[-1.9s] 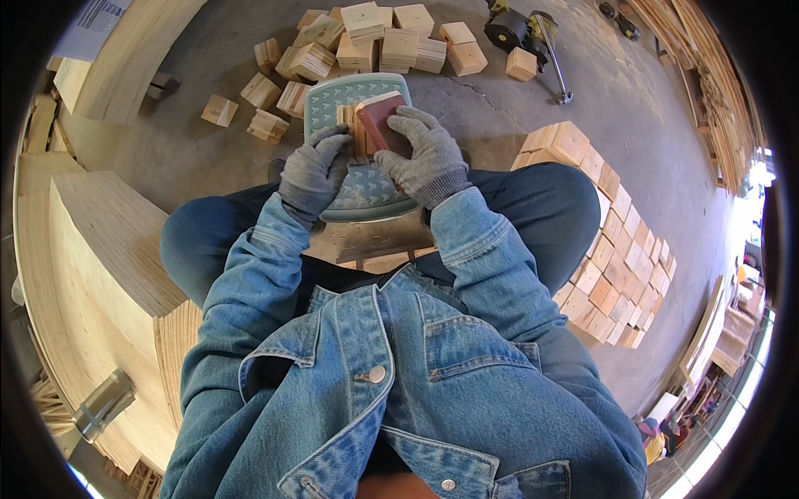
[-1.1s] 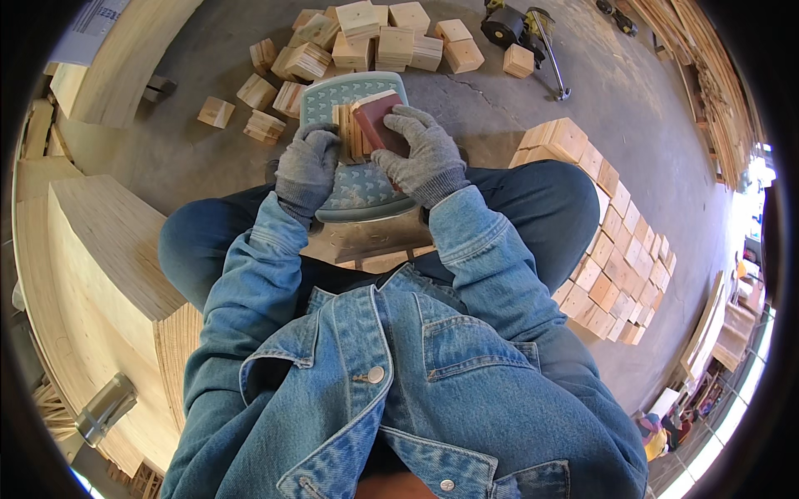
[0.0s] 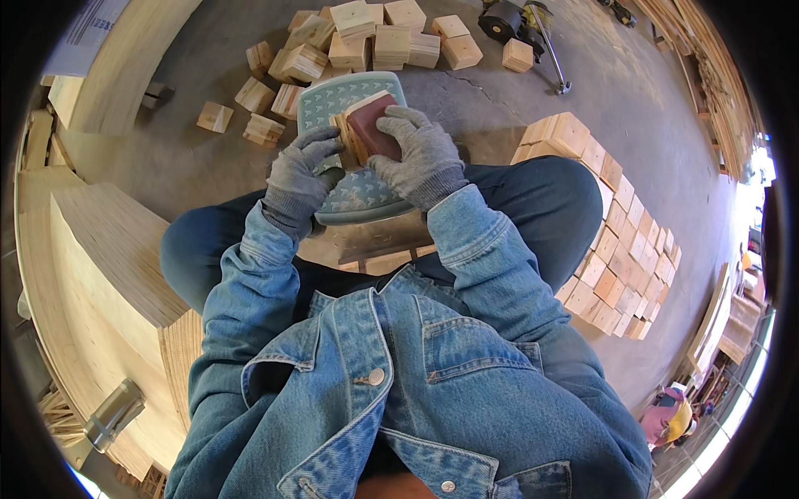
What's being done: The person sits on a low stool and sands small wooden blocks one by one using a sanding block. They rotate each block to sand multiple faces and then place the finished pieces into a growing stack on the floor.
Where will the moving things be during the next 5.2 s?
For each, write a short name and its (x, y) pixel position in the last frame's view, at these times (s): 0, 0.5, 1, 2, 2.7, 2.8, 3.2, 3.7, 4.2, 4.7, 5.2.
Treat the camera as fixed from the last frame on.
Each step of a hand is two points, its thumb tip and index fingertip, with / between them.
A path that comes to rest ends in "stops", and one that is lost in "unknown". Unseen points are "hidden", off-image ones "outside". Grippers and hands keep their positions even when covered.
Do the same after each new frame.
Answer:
layered wooden block: (348, 140) (347, 137) (344, 138) (349, 142) (349, 142) (349, 142) (357, 137) (362, 137) stops
red-brown sanding block: (373, 126) (374, 126) (372, 125) (377, 127) (376, 127) (378, 127) (398, 125) (380, 93) (402, 160) (392, 77) (395, 117)
left hand: (338, 171)/(340, 145) (342, 164)/(344, 152) (341, 153)/(341, 144) (208, 126)/(200, 124) (262, 126)/(247, 112) (306, 146)/(277, 110) (368, 172)/(340, 114) (383, 153)/(367, 117) (381, 156)/(360, 122) (378, 159)/(351, 117) (386, 162)/(366, 121)
right hand: (376, 163)/(384, 122) (375, 163)/(383, 121) (375, 162)/(383, 121) (380, 161)/(388, 123) (378, 162)/(387, 123) (378, 158)/(389, 118) (394, 152)/(405, 116) (376, 119)/(380, 87) (402, 195)/(398, 157) (387, 100)/(391, 67) (391, 145)/(389, 109)

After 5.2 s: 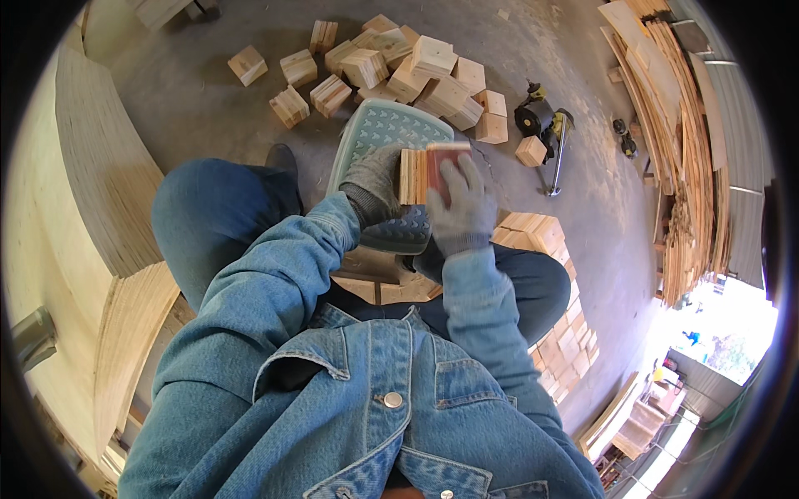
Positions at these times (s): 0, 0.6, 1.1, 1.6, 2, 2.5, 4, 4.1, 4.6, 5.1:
red-brown sanding block: (448, 172) (428, 201) (430, 129) (428, 170) (427, 145) (430, 140) (432, 139) (432, 117) (436, 208) (451, 135)
right hand: (432, 193)/(445, 162) (412, 226)/(426, 193) (411, 149)/(426, 122) (412, 194)/(423, 161) (410, 166)/(422, 135) (407, 163)/(424, 134) (410, 159)/(428, 133) (413, 133)/(430, 110) (415, 235)/(430, 202) (448, 137)/(463, 117)

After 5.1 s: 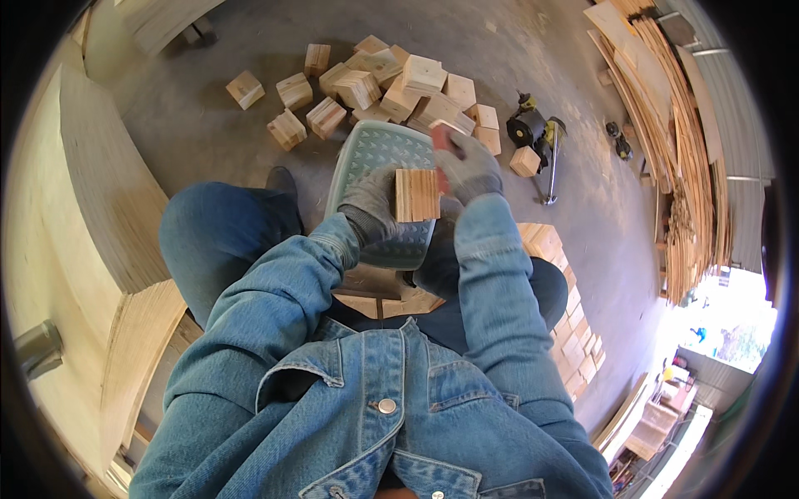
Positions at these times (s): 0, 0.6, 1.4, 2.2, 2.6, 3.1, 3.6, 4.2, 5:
layered wooden block: (417, 195) (410, 183) (400, 187) (404, 188) (392, 193) (409, 186) (400, 192) (400, 192) (408, 192)
red-brown sanding block: (443, 152) (445, 204) (441, 208) (422, 201) (410, 160) (408, 222) (414, 143) (419, 152) (433, 146)
left hand: (412, 220)/(406, 170) (413, 218)/(395, 161) (397, 219)/(385, 167) (406, 212)/(394, 168) (405, 207)/(395, 170) (404, 205)/(397, 173) (407, 206)/(398, 168) stops
right hand: (440, 155)/(454, 134) (440, 204)/(448, 186) (427, 230)/(450, 200) (408, 226)/(420, 192) (398, 186)/(410, 155) (397, 256)/(405, 221) (401, 165)/(415, 138) (408, 174)/(418, 145) (426, 165)/(434, 138)

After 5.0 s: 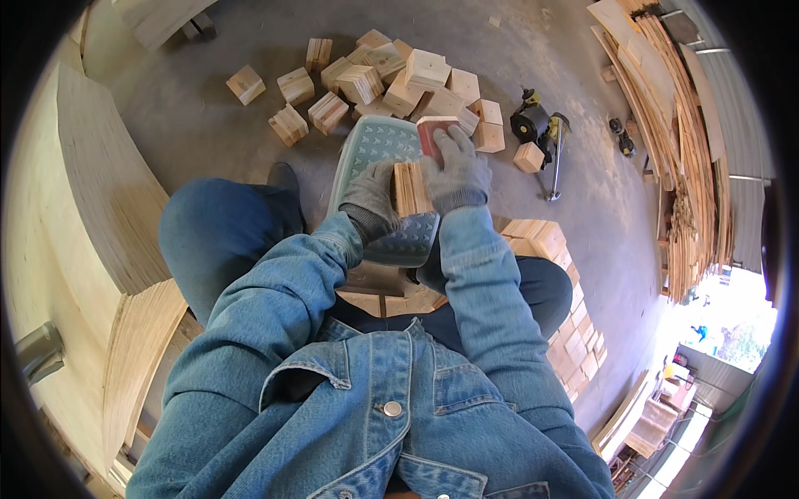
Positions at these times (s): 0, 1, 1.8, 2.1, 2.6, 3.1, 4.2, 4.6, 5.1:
layered wooden block: (412, 188) (397, 186) (387, 185) (398, 182) (391, 188) (393, 189) (413, 188) stops
red-brown sanding block: (437, 142) (436, 159) (429, 162) (428, 207) (427, 166) (408, 142) (461, 173) (452, 204) (452, 203)
left hand: (406, 206)/(397, 163) (401, 210)/(393, 167) (401, 195)/(389, 164) (402, 202)/(397, 170) (405, 209)/(395, 167) (403, 189)/(404, 163) (404, 215)/(397, 165) (399, 218)/(384, 158) (375, 212)/(379, 191)
right hand: (430, 161)/(439, 134) (424, 186)/(436, 156) (417, 193)/(426, 163) (419, 243)/(425, 209) (416, 200)/(425, 168) (403, 173)/(407, 143) (456, 177)/(468, 155) (448, 202)/(458, 182) (445, 201)/(454, 180)

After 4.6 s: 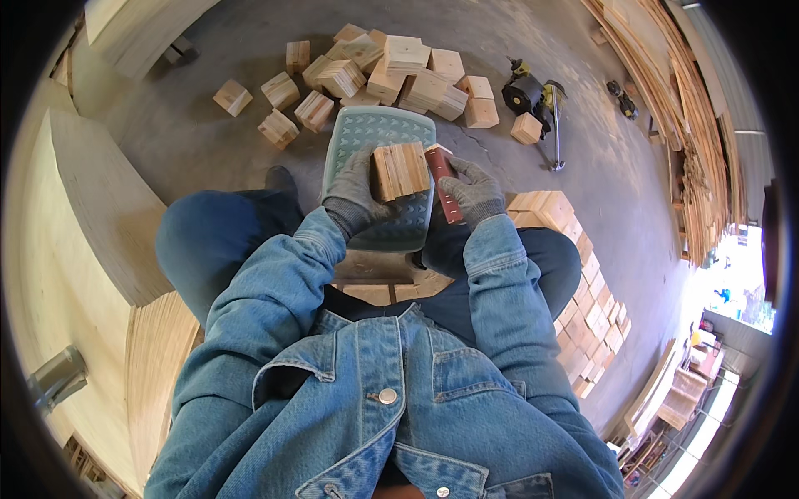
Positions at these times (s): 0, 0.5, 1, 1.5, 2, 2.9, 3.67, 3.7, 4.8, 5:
layered wooden block: (401, 171) (399, 170) (404, 169) (401, 161) (396, 162) (390, 151) (394, 148) (395, 149) (398, 152) (408, 154)
red-brown sanding block: (444, 183) (445, 182) (447, 181) (444, 176) (440, 177) (435, 178) (421, 179) (418, 177) (422, 132) (437, 142)
left hand: (392, 204)/(369, 147) (365, 201)/(368, 179) (370, 191)/(375, 165) (372, 176)/(375, 154) (368, 179)/(373, 155) (373, 178)/(364, 148) (399, 180)/(380, 129) (400, 179)/(381, 129) (398, 179)/(379, 128) (405, 178)/(388, 130)
right hand: (439, 182)/(448, 160) (436, 181)/(444, 160) (438, 184)/(446, 160) (438, 177)/(448, 153) (432, 177)/(441, 154) (428, 178)/(438, 157) (413, 209)/(424, 176) (410, 210)/(418, 177) (416, 143)/(429, 115) (432, 138)/(441, 120)

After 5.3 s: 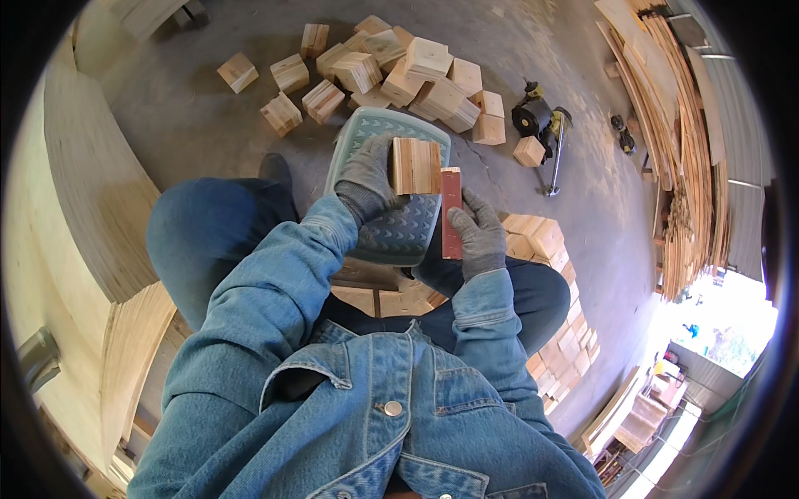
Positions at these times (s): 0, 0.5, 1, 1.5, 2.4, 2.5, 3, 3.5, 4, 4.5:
layered wooden block: (416, 166) (410, 164) (403, 160) (407, 158) (421, 167) (415, 164) (365, 141) (377, 163) (397, 172) (428, 188)
red-brown sanding block: (452, 213) (438, 137) (422, 162) (427, 178) (478, 179) (467, 206) (405, 185) (412, 204) (424, 220) (427, 240)
left hand: (408, 186)/(399, 138) (411, 187)/(398, 137) (411, 186)/(399, 138) (413, 186)/(401, 139) (411, 190)/(406, 142) (414, 189)/(403, 139) (347, 144)/(353, 128) (329, 149)/(369, 139) (369, 171)/(393, 160) (403, 208)/(416, 180)
right hand: (450, 211)/(458, 193) (423, 162)/(440, 131) (405, 184)/(421, 154) (406, 203)/(426, 172) (467, 180)/(493, 165) (457, 207)/(482, 192) (394, 211)/(412, 179) (424, 200)/(450, 171) (434, 222)/(465, 179) (425, 232)/(460, 174)

